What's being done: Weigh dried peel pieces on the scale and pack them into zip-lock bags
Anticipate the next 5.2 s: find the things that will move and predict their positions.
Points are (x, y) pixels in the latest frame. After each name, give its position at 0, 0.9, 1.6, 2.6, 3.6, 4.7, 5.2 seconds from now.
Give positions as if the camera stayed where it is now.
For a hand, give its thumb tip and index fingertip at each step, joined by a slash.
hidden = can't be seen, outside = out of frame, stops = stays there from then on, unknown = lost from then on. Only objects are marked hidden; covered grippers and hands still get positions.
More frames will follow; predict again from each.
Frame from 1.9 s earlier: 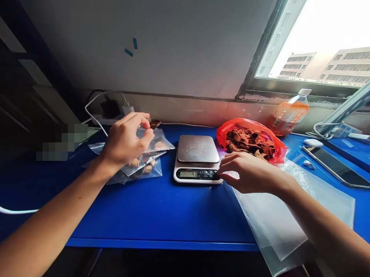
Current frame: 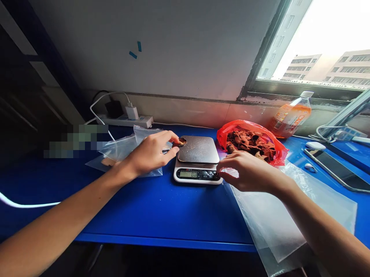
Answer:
large curled dried peel piece: (182, 142) (191, 151) stops
left hand: (177, 148)/(180, 143) (183, 153)/(185, 147) (187, 156)/(189, 152) (184, 153)/(185, 147) (180, 159)/(185, 159) (177, 148)/(183, 142) (175, 147)/(180, 141)
right hand: (223, 169)/(221, 174) (242, 141)/(243, 139) (231, 137)/(226, 134) (259, 133)/(250, 133) (247, 138)/(243, 136) (248, 138)/(243, 136) (255, 135)/(251, 134)

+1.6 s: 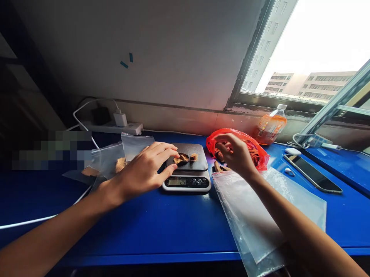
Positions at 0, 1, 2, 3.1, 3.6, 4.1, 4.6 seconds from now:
left hand: (176, 165)/(179, 160) (173, 161)/(175, 155) (170, 168)/(176, 167) (167, 156)/(173, 151) (165, 156)/(170, 150) (164, 157)/(172, 148) (163, 156)/(171, 146)
right hand: (219, 145)/(215, 142) (245, 141)/(238, 141) (235, 145)/(231, 143) (235, 145)/(232, 144) (242, 143)/(239, 142) (237, 148)/(236, 150) (239, 145)/(237, 149)

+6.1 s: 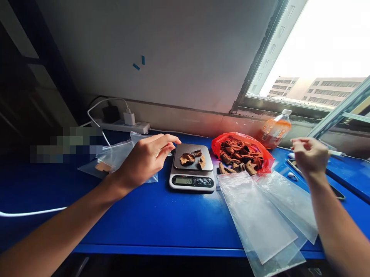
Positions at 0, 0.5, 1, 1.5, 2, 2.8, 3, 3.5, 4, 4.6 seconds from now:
left hand: (172, 145)/(180, 145) (169, 147)/(179, 149) (178, 168)/(191, 174) (185, 164)/(187, 147) (177, 154)/(182, 152) (179, 155)/(183, 154) (179, 155)/(183, 154) (179, 155)/(183, 154) (180, 156)/(184, 155) (178, 154)/(182, 153)
right hand: (298, 143)/(294, 141) (272, 154)/(270, 154) (258, 145)/(256, 145) (244, 146)/(240, 147) (245, 142)/(242, 143) (240, 156)/(231, 156) (241, 154)/(235, 156) (236, 155)/(235, 159) (237, 157)/(229, 157) (230, 158)/(226, 160)

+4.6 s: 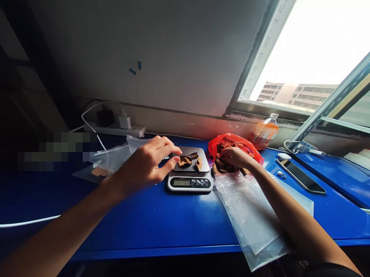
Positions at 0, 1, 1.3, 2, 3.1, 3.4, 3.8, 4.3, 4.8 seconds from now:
left hand: (176, 156)/(179, 155) (174, 154)/(178, 153) (176, 156)/(179, 155) (172, 153)/(180, 151) (201, 215)/(221, 219) (198, 218)/(218, 223) (196, 220)/(216, 224) (196, 223)/(216, 229) (198, 231)/(214, 232)
right hand: (224, 159)/(221, 161) (197, 147)/(194, 146) (202, 148)/(196, 146) (242, 146)/(237, 146) (222, 154)/(222, 157) (223, 152)/(219, 153) (225, 153)/(222, 154) (221, 152)/(219, 153) (225, 150)/(219, 150)

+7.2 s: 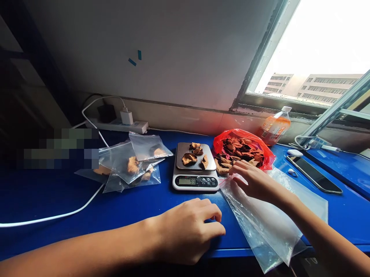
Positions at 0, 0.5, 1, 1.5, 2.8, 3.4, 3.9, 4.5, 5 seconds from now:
small dried peel fragment: hidden hidden hidden hidden (225, 141) (200, 154) stops
empty clear zip-lock bag: (265, 215) (266, 217) (263, 216) (263, 216) (263, 216) (263, 216) (266, 218) (267, 219) (258, 231)
left hand: (208, 238)/(220, 237) (207, 238)/(220, 237) (208, 240)/(220, 238) (207, 238)/(218, 237) (206, 232)/(219, 236) (209, 239)/(217, 238) (207, 237)/(219, 238) (207, 238)/(219, 239) (211, 235)/(232, 231)
right hand: (235, 178)/(231, 180) (234, 179)/(233, 185) (231, 175)/(227, 177) (214, 157)/(211, 159) (228, 145)/(228, 150) (217, 147)/(212, 147) (235, 185)/(226, 183) (235, 186)/(227, 186) (230, 187)/(229, 192)

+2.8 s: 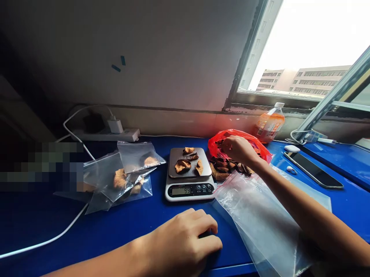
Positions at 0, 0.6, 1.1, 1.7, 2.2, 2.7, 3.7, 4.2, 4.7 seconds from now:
small dried peel fragment: (219, 143) (193, 160) stops
empty clear zip-lock bag: (263, 223) (263, 223) (267, 225) (268, 226) (259, 243) (241, 255) (251, 251) (247, 247) (243, 235)
left hand: (203, 249)/(217, 252) (207, 256)/(215, 255) (204, 254)/(217, 254) (205, 255)/(217, 255) (208, 253)/(231, 247) (204, 224)/(216, 216) (208, 240)/(216, 229) (207, 244)/(219, 233) (210, 235)/(217, 212)
right hand: (223, 147)/(223, 152) (210, 151)/(205, 151) (232, 190)/(223, 188) (232, 191)/(224, 191) (226, 194)/(226, 199) (215, 202)/(216, 210) (216, 195)/(215, 199) (216, 201)/(217, 208) (219, 203)/(218, 209)

